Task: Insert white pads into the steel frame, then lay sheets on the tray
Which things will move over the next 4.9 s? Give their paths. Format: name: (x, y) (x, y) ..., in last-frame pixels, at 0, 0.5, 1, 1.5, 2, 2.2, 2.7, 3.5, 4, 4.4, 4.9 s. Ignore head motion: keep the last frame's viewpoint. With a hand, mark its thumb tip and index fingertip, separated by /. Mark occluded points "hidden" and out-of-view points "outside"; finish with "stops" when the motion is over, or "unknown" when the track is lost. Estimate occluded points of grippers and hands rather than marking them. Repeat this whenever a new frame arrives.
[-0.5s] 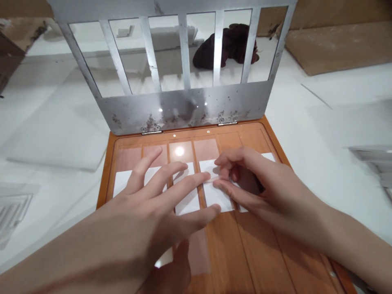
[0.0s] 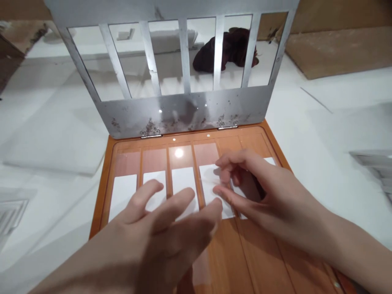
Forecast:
clear plastic film strip: (212, 181) (213, 181) (213, 182) (214, 187) (212, 186) (212, 190) stops
left hand: (190, 262)/(217, 223) (199, 257)/(215, 221) (195, 250)/(215, 219) (196, 254)/(217, 221) (196, 254)/(219, 219) (196, 257)/(216, 219) (201, 257)/(219, 221) (203, 254)/(218, 222) (197, 249)/(217, 221) (201, 256)/(216, 221) (190, 255)/(214, 221)
right hand: (221, 184)/(218, 172) (228, 169)/(227, 154) (236, 169)/(213, 154) (226, 169)/(220, 162) (221, 171)/(206, 158) (221, 174)/(215, 176) (224, 172)/(212, 165) (224, 180)/(219, 193) (228, 182)/(218, 195) stops

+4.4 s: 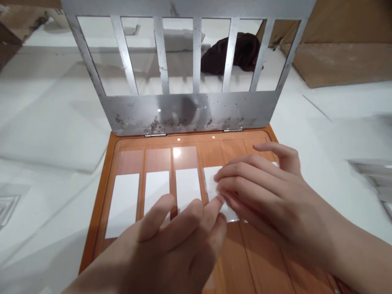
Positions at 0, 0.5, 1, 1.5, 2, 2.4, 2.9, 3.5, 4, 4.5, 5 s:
clear plastic film strip: (218, 193) (218, 193) (218, 194) (219, 194) (217, 191) (217, 192) (216, 192) (218, 196) (218, 196) (220, 206) (220, 206)
left hand: (205, 261)/(220, 225) (192, 259)/(217, 224) unknown
right hand: (236, 186)/(223, 197) (236, 185)/(222, 196) (234, 188)/(220, 201) (236, 193)/(213, 192) (234, 201)/(208, 207) (235, 204)/(210, 200) (243, 207)/(225, 218) (240, 199)/(214, 203) (243, 201)/(213, 202) (195, 267)/(207, 243) (189, 212)/(207, 203)

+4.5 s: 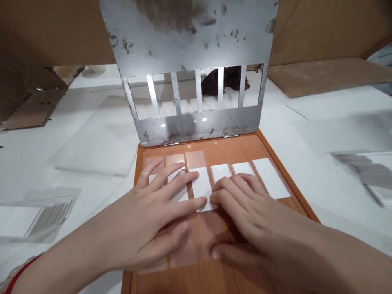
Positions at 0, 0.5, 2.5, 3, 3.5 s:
left hand: (181, 220)/(206, 206) (191, 251)/(213, 219) (180, 229)/(209, 205) (170, 226)/(207, 208) (179, 221)/(204, 207)
right hand: (214, 240)/(220, 220) (204, 197)/(218, 191) (203, 182)/(210, 180) (202, 176)/(210, 174) (211, 164)/(197, 165)

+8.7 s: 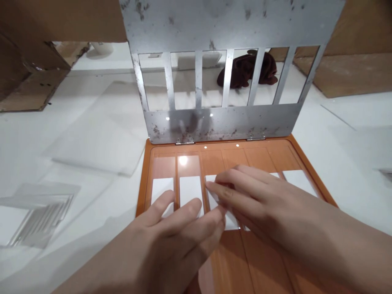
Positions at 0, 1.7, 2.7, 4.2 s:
clear plastic film strip: (220, 202) (219, 203) (218, 192) hidden
clear plastic film strip: (190, 194) (190, 194) (190, 202) (187, 202)
right hand: (229, 199)/(212, 203) (249, 224)/(225, 233) (188, 278)/(205, 247) (192, 202)/(204, 208)

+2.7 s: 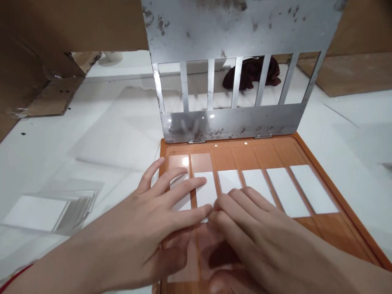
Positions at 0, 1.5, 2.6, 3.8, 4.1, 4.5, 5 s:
left hand: (186, 231)/(207, 222) (183, 245)/(214, 234) (179, 240)/(215, 225) (185, 242)/(213, 224) (175, 236)/(212, 219) (186, 237)/(209, 215) (175, 236)/(211, 212)
right hand: (208, 260)/(222, 234) (208, 193)/(219, 199) (208, 190)/(221, 196) (209, 182)/(223, 185) (228, 152)/(224, 159) (222, 166)/(205, 163) (215, 173)/(211, 173)

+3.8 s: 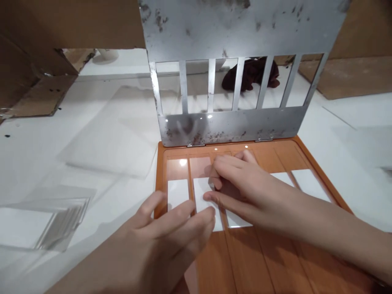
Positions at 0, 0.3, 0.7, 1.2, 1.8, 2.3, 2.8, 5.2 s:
clear plastic film strip: (206, 198) (206, 195) (206, 195) (207, 200) (207, 203) (208, 203) (207, 204) (199, 204)
left hand: (186, 256)/(215, 235) (174, 248)/(213, 229) (187, 250)/(210, 224) (174, 249)/(213, 222) (185, 268)/(210, 228) (177, 273)/(206, 236) (181, 251)/(217, 231) unknown
right hand: (210, 189)/(225, 192) (231, 157)/(226, 164) (224, 171)/(206, 168) (216, 180)/(212, 179) (211, 197)/(217, 205) (211, 199)/(216, 207) (217, 211)/(209, 215) (213, 216)/(204, 229)

